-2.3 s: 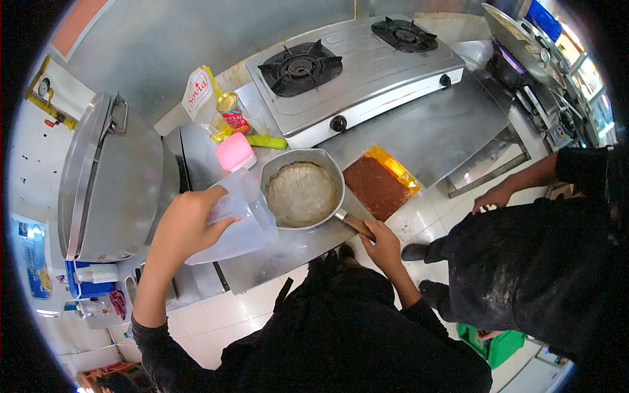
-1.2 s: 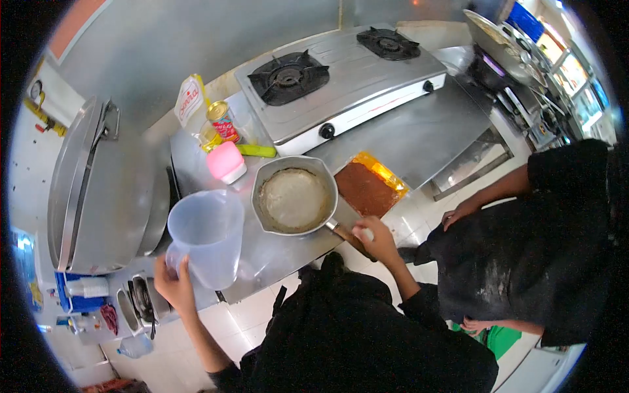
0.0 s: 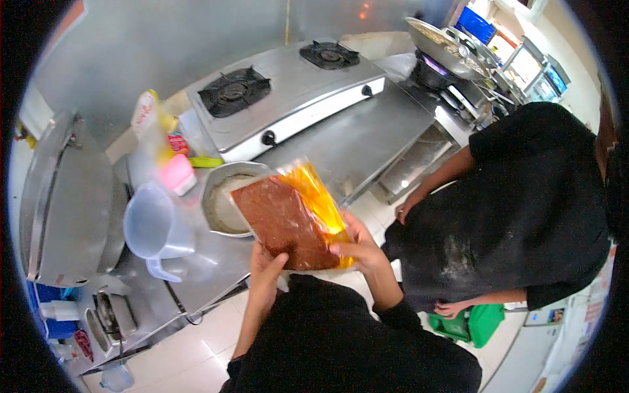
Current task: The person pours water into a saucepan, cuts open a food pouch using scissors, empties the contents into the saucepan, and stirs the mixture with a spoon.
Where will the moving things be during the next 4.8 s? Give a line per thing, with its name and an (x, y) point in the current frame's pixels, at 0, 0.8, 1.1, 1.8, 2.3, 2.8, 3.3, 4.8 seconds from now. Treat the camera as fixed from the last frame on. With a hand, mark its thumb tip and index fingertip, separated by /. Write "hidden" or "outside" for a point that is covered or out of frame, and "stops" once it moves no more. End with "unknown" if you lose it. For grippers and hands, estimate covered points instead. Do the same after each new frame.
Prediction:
clear pouch of red-brown paste: (292, 218) (284, 316) (315, 328) (437, 250) (545, 306) (270, 356) (172, 384) outside
left hand: (286, 254)/(272, 229) (257, 357)/(256, 331) (285, 364)/(288, 341) (453, 334)/(454, 307) unknown
right hand: (328, 247)/(324, 214) (318, 351)/(326, 338) (360, 366)/(368, 359) (474, 360)/(480, 350) unknown

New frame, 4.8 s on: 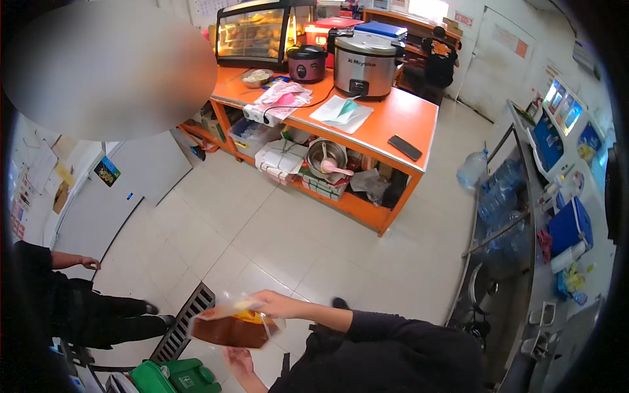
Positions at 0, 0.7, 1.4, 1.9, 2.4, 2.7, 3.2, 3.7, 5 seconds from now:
clear pouch of red-brown paste: (234, 324) (168, 317) outside outside hidden hidden hidden hidden hidden
left hand: (228, 349)/(228, 336) (190, 340)/(190, 332) outside outside unknown
right hand: (250, 308)/(245, 308) (143, 292)/(146, 293) outside unknown

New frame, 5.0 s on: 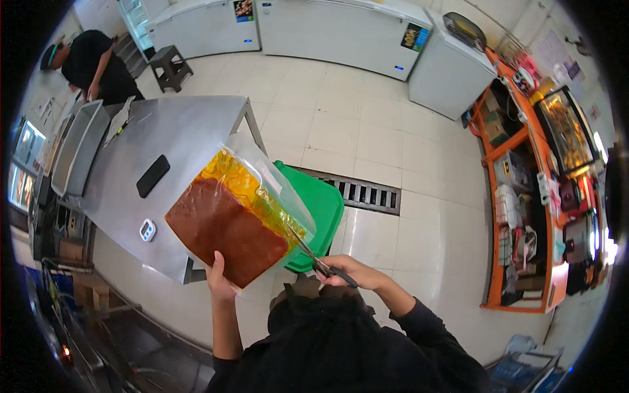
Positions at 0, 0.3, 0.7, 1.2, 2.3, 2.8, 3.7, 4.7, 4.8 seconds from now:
clear pouch of red-brown paste: (236, 214) (249, 213) (314, 275) (339, 320) (312, 261) (315, 256) (312, 236) (302, 226) (305, 227)
black-handled scissors: (314, 257) (338, 233) (372, 260) (379, 293) (350, 238) (341, 234) (330, 215) (311, 207) (307, 204)
left hand: (216, 253)/(215, 229) (249, 255)/(235, 239) (331, 309)/(304, 302) (354, 337)/(337, 332) (318, 276)/(306, 271) (323, 272)/(311, 266) (312, 249)/(305, 243) (301, 234)/(302, 229) (302, 235)/(303, 232)
right hand: (326, 282)/(323, 280) (363, 249)/(362, 247) (394, 266)/(401, 259) (397, 299)/(404, 295) (354, 240)/(371, 246) (347, 233)/(360, 237) (329, 212)/(341, 220) (305, 198)/(314, 208) (307, 195)/(309, 206)

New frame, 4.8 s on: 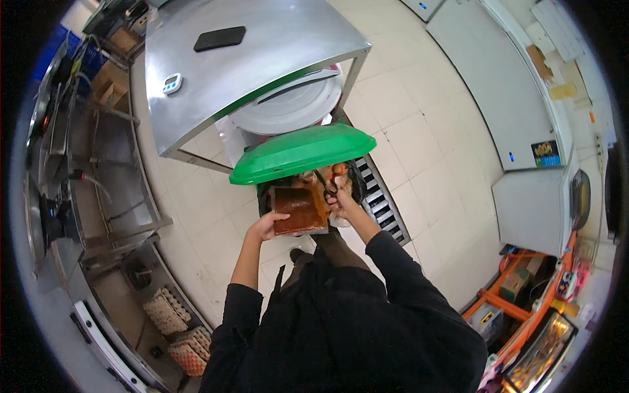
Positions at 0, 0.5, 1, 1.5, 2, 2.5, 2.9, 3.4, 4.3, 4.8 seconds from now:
clear pouch of red-brown paste: (299, 209) (234, 288) (231, 370) outside outside outside outside outside outside outside
black-handled scissors: (325, 187) (312, 236) (210, 312) (139, 368) (144, 372) stops
left hand: (288, 215)/(294, 210) (236, 300)/(233, 289) (240, 378)/(236, 374) outside outside outside outside outside outside outside
right hand: (333, 181)/(325, 191) (298, 233)/(308, 238) (215, 319)/(221, 317) (140, 371)/(138, 369) (142, 386)/(141, 386) outside outside outside unknown

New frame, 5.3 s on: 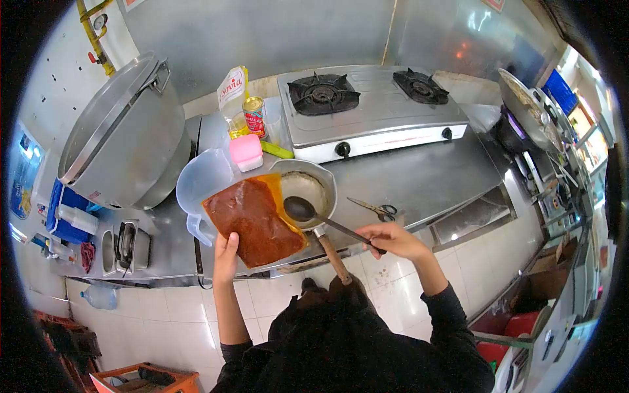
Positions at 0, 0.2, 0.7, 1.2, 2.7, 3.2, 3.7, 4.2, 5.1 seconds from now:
clear pouch of red-brown paste: (255, 220) (264, 215) (289, 199) (284, 202) (285, 220) (294, 218) (288, 205) (302, 198) (301, 181)
long black spoon: (328, 222) (331, 214) (352, 201) (351, 182) (265, 151) (264, 148) (300, 138) (320, 165) (340, 200)
left hand: (233, 233)/(233, 213) (246, 219)/(248, 207) (289, 208)/(274, 191) (278, 206)/(266, 188) (252, 225)/(264, 225) (268, 227)/(275, 236) (257, 215)/(263, 227) (276, 191)/(278, 205) (279, 166)/(277, 180)
right hand: (368, 243)/(359, 239) (358, 232)/(354, 221) (377, 216)/(365, 210) (376, 204)/(369, 204) (284, 194)/(287, 192) (283, 187)/(287, 187) (307, 175)/(310, 177) (323, 193)/(323, 196) (354, 219)/(342, 216)

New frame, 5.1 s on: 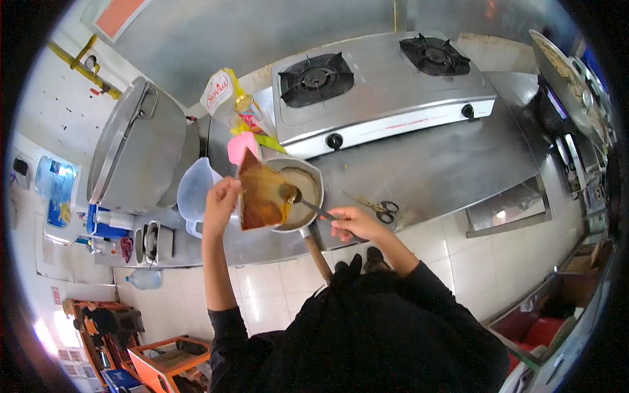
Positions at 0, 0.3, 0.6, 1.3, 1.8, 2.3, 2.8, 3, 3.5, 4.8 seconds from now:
clear pouch of red-brown paste: (262, 193) (269, 195) (268, 199) (271, 204) (271, 203) (271, 204) (284, 202) (283, 205) (273, 201) (268, 199)
left hand: (238, 181)/(237, 195) (243, 184)/(239, 198) (246, 188)/(242, 202) (240, 203)/(236, 214) (242, 203)/(238, 210) (247, 200)/(242, 207) (252, 196)/(255, 200) (255, 197)/(261, 196) (241, 193)/(242, 194) (250, 195)/(243, 195)
right hand: (332, 224)/(323, 219) (335, 225)/(323, 218) (331, 222)/(322, 211) (321, 220)/(316, 211) (321, 223)/(317, 213) (323, 221)/(318, 213) (325, 221)/(320, 212) (323, 221)/(319, 212) (321, 221)/(316, 213) (281, 164)/(277, 165)

